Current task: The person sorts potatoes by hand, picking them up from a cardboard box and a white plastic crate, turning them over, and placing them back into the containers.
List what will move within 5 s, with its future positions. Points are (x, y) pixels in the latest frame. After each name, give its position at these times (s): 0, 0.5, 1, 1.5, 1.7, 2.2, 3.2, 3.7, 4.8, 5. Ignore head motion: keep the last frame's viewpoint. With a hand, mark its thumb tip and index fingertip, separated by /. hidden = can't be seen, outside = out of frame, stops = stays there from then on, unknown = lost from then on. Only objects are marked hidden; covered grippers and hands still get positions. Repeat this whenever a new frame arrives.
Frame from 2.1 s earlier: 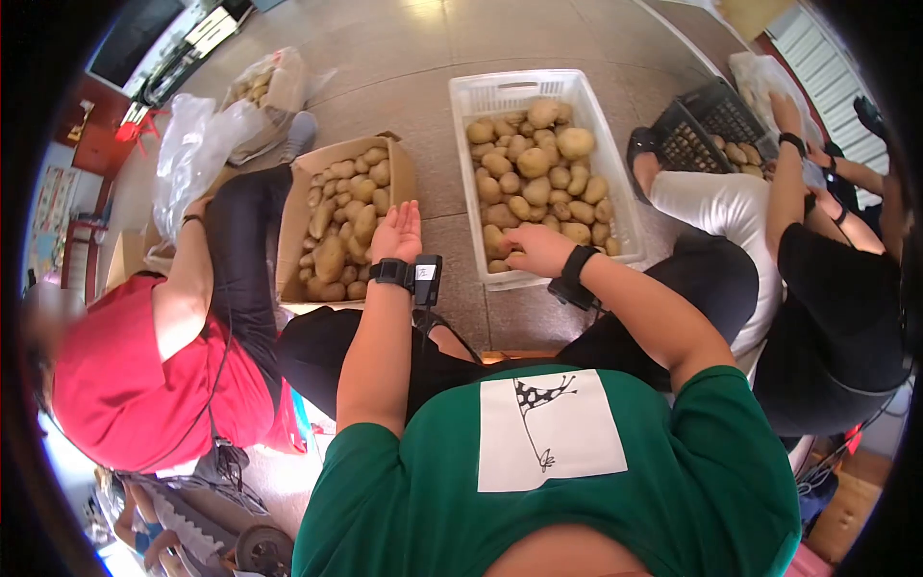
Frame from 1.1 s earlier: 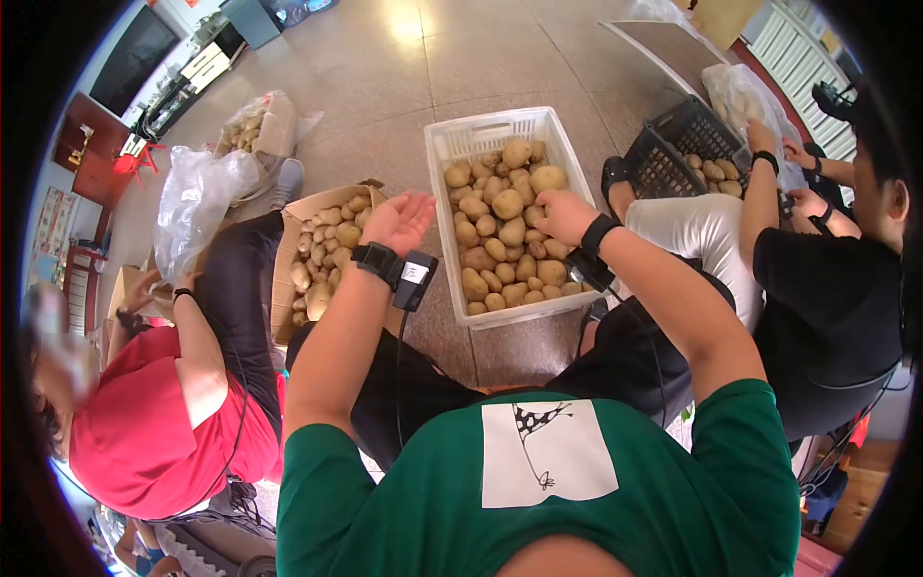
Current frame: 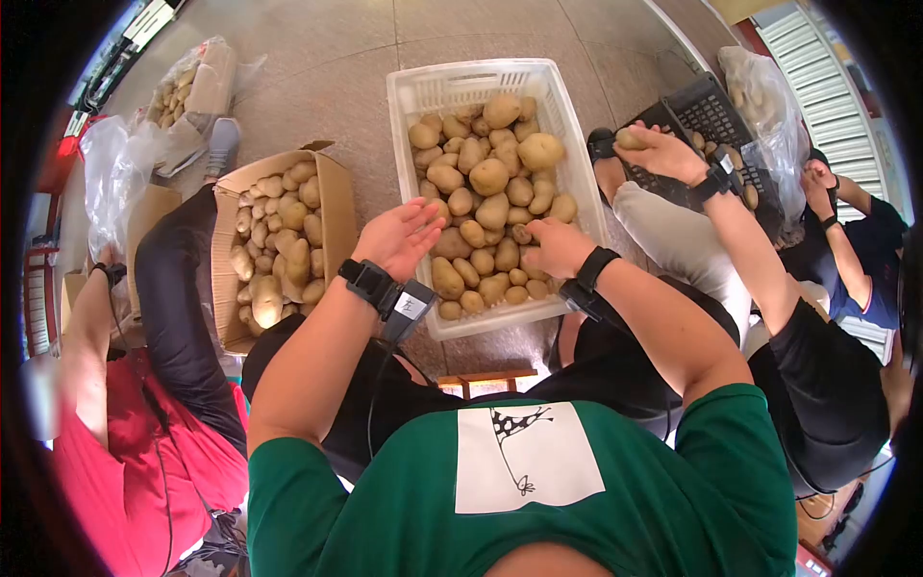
small yellowish potato: hidden hidden (541, 232) (529, 226) (528, 225) (481, 219) (328, 263) (283, 278) hidden hidden
left hand: (416, 207)/(423, 204) (408, 210)/(416, 207) (404, 211)/(414, 206) (405, 214)/(414, 209) (407, 216)/(416, 213) (420, 220)/(430, 221) (323, 243)/(327, 245) (291, 270)/(287, 273) (341, 240)/(347, 240) (344, 238)/(350, 240)
right hand: (532, 257)/(536, 233) (528, 249)/(532, 227) (544, 229)/(558, 207) (537, 240)/(542, 220) (536, 236)/(538, 219) (485, 232)/(485, 218) (460, 289)/(446, 259) (469, 305)/(460, 275) (514, 252)/(512, 222) (517, 250)/(514, 216)

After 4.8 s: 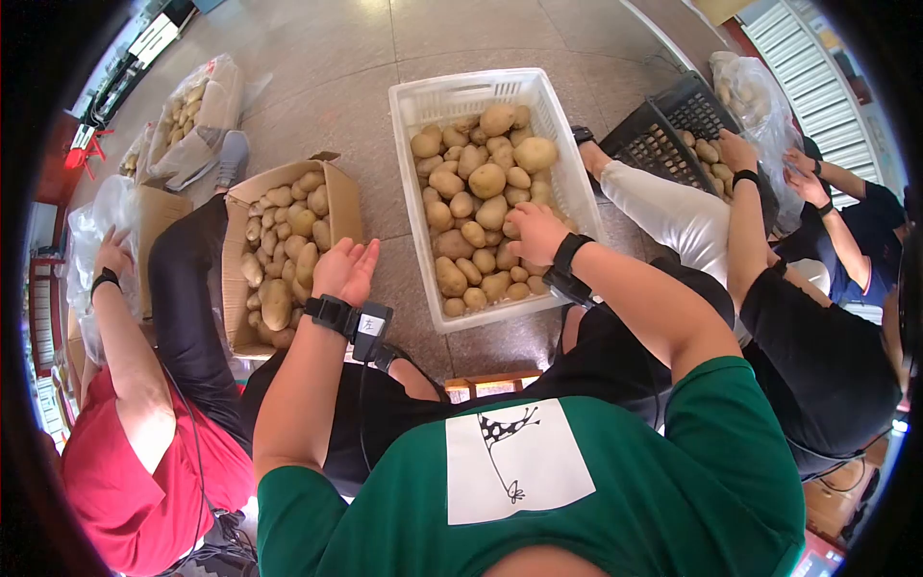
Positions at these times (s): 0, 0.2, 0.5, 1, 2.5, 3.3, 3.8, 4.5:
oval tan potato: hidden hidden (515, 219) (516, 220) (434, 254) (424, 250) (378, 271) (300, 277)
left hand: (349, 239)/(355, 241) (352, 238)/(357, 240) (353, 238)/(358, 242) (356, 238)/(361, 241) (400, 242)/(408, 247) (399, 237)/(416, 241) (380, 249)/(381, 252) (283, 271)/(293, 268)
right hand: (514, 248)/(511, 220) (517, 247)/(513, 215) (520, 244)/(514, 219) (510, 258)/(508, 227) (435, 272)/(440, 247) (428, 262)/(426, 241) (435, 278)/(427, 258) (452, 286)/(450, 269)

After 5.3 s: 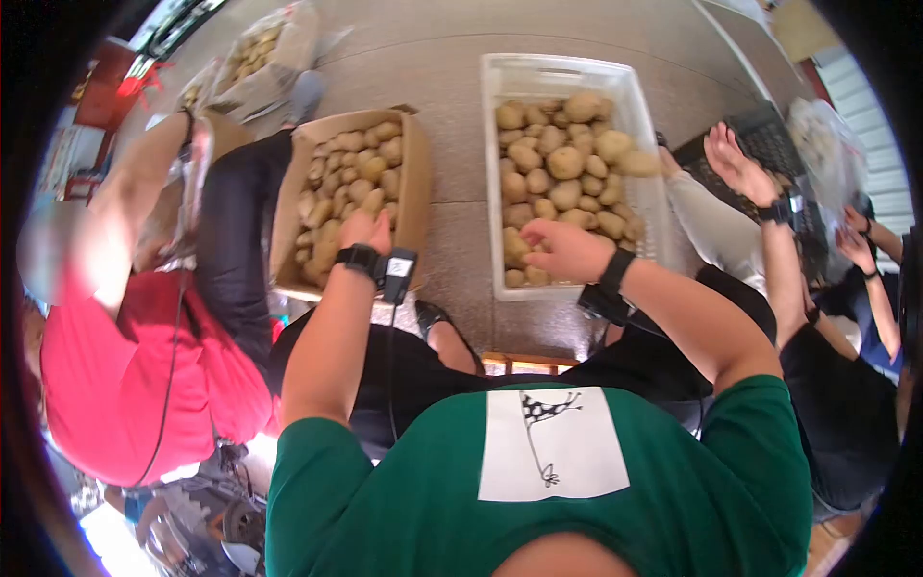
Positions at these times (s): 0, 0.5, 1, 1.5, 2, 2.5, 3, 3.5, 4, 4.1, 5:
oval yellow-brown potato: hidden hidden hidden (588, 208) (561, 198) (518, 222) (472, 234) (410, 226) (370, 222) hidden hidden
left hand: (371, 211)/(370, 212) (409, 197)/(413, 200) (419, 198)/(424, 200) (422, 201)/(436, 204) (438, 202)/(449, 207) (467, 205)/(481, 213) (474, 211)/(483, 217) (416, 210)/(411, 203) (356, 209)/(363, 205) (357, 211)/(364, 212) (367, 205)/(379, 204)
right hand: (532, 258)/(529, 238) (568, 239)/(568, 214) (597, 234)/(597, 205) (587, 237)/(596, 214) (566, 222)/(569, 193) (518, 234)/(516, 206) (502, 245)/(492, 225) (518, 254)/(511, 237) (522, 257)/(517, 242) (523, 258)/(519, 242) (545, 254)/(540, 231)

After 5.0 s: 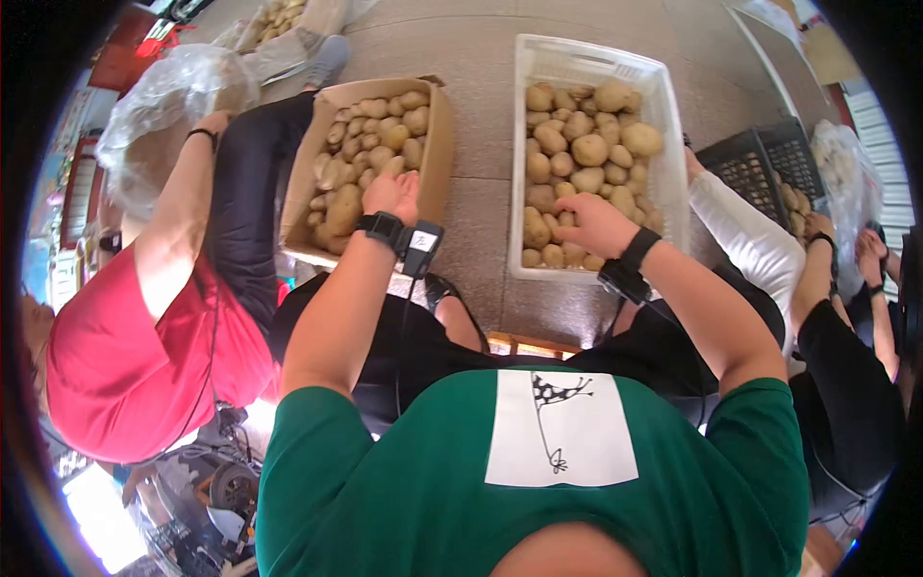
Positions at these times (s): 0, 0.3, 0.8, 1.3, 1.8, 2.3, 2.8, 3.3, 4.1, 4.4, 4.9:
oblong tan potato: hidden hidden hidden hidden hidden (604, 217) (566, 215) (508, 220) (396, 180) (374, 183) (369, 183)
left hand: (388, 170)/(399, 171) (421, 162)/(429, 166) (427, 164)/(433, 167) (428, 161)/(436, 164) (433, 164)/(441, 166) (447, 165)/(456, 170) (491, 184)/(502, 191) (506, 188)/(523, 199) (387, 164)/(402, 169) (369, 176)/(389, 176) (369, 183)/(380, 182)
right hand: (565, 234)/(561, 212) (594, 218)/(595, 193) (606, 224)/(617, 186) (602, 231)/(613, 192) (600, 230)/(608, 214) (604, 240)/(600, 226) (566, 219)/(562, 203) (531, 239)/(520, 202) (541, 247)/(530, 218) (541, 248)/(531, 226) (543, 254)/(533, 234)

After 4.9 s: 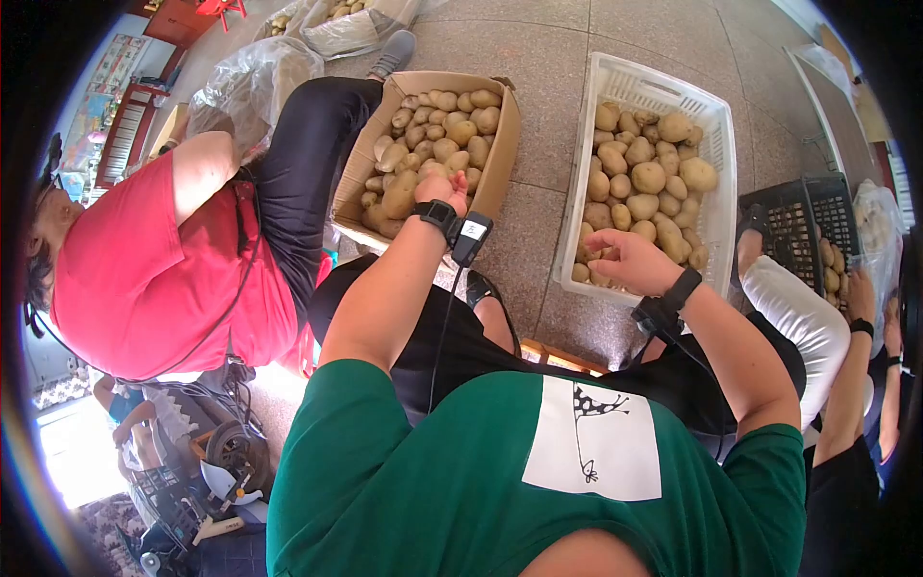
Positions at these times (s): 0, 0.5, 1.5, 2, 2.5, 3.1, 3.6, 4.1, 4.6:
large oblong brown potato: hidden hidden hidden hidden hidden (651, 217) (609, 228) (590, 228) (558, 230)
left hand: (432, 172)/(442, 173) (433, 171)/(440, 166) (490, 170)/(496, 171) (492, 172)/(498, 173) (496, 172)/(501, 172) (510, 172)/(520, 178) (540, 185)/(549, 196) (556, 187)/(569, 204) (570, 190)/(584, 212)
right hand: (597, 268)/(590, 248) (598, 272)/(595, 254) (662, 251)/(670, 215) (658, 254)/(662, 217) (660, 249)/(658, 219) (648, 233)/(648, 207) (604, 239)/(598, 213) (589, 237)/(582, 201) (582, 241)/(575, 208)

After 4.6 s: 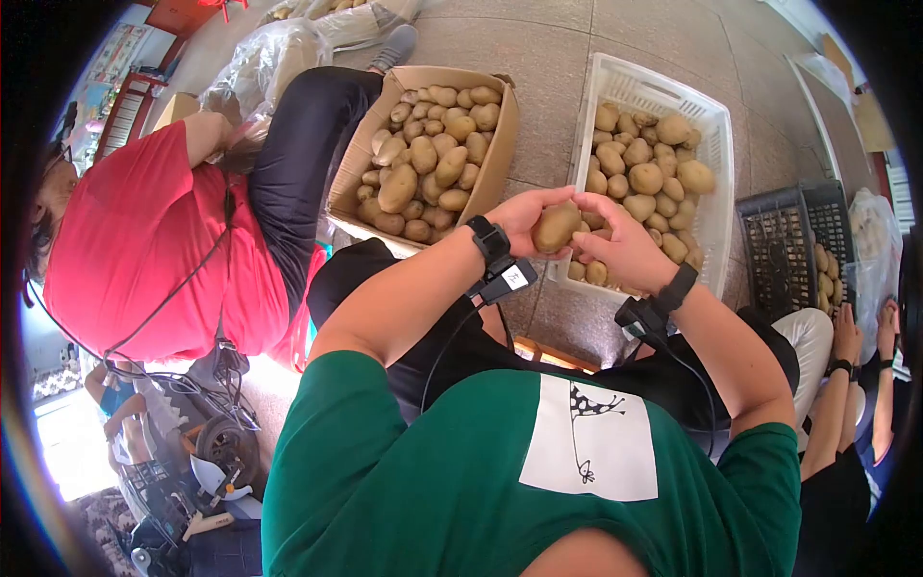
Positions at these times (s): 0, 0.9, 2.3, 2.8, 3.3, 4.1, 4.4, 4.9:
large oblong brown potato: (557, 226) (433, 197) hidden hidden hidden hidden hidden hidden
rounded tan potato: hidden hidden hidden hidden hidden hidden (627, 247) (620, 225)
left hand: (571, 187)/(583, 210) (439, 185)/(436, 191) (584, 189)/(587, 192) (596, 222)/(597, 218) (594, 224)/(595, 222) (599, 226)/(596, 220) (609, 230)/(611, 236) (632, 199)/(634, 207)
right hand: (581, 238)/(575, 205) (595, 264)/(594, 237) (639, 266)/(645, 250) (644, 261)/(661, 244) (616, 261)/(632, 238) (624, 256)/(633, 252) (632, 253)/(636, 252) (676, 238)/(669, 228)

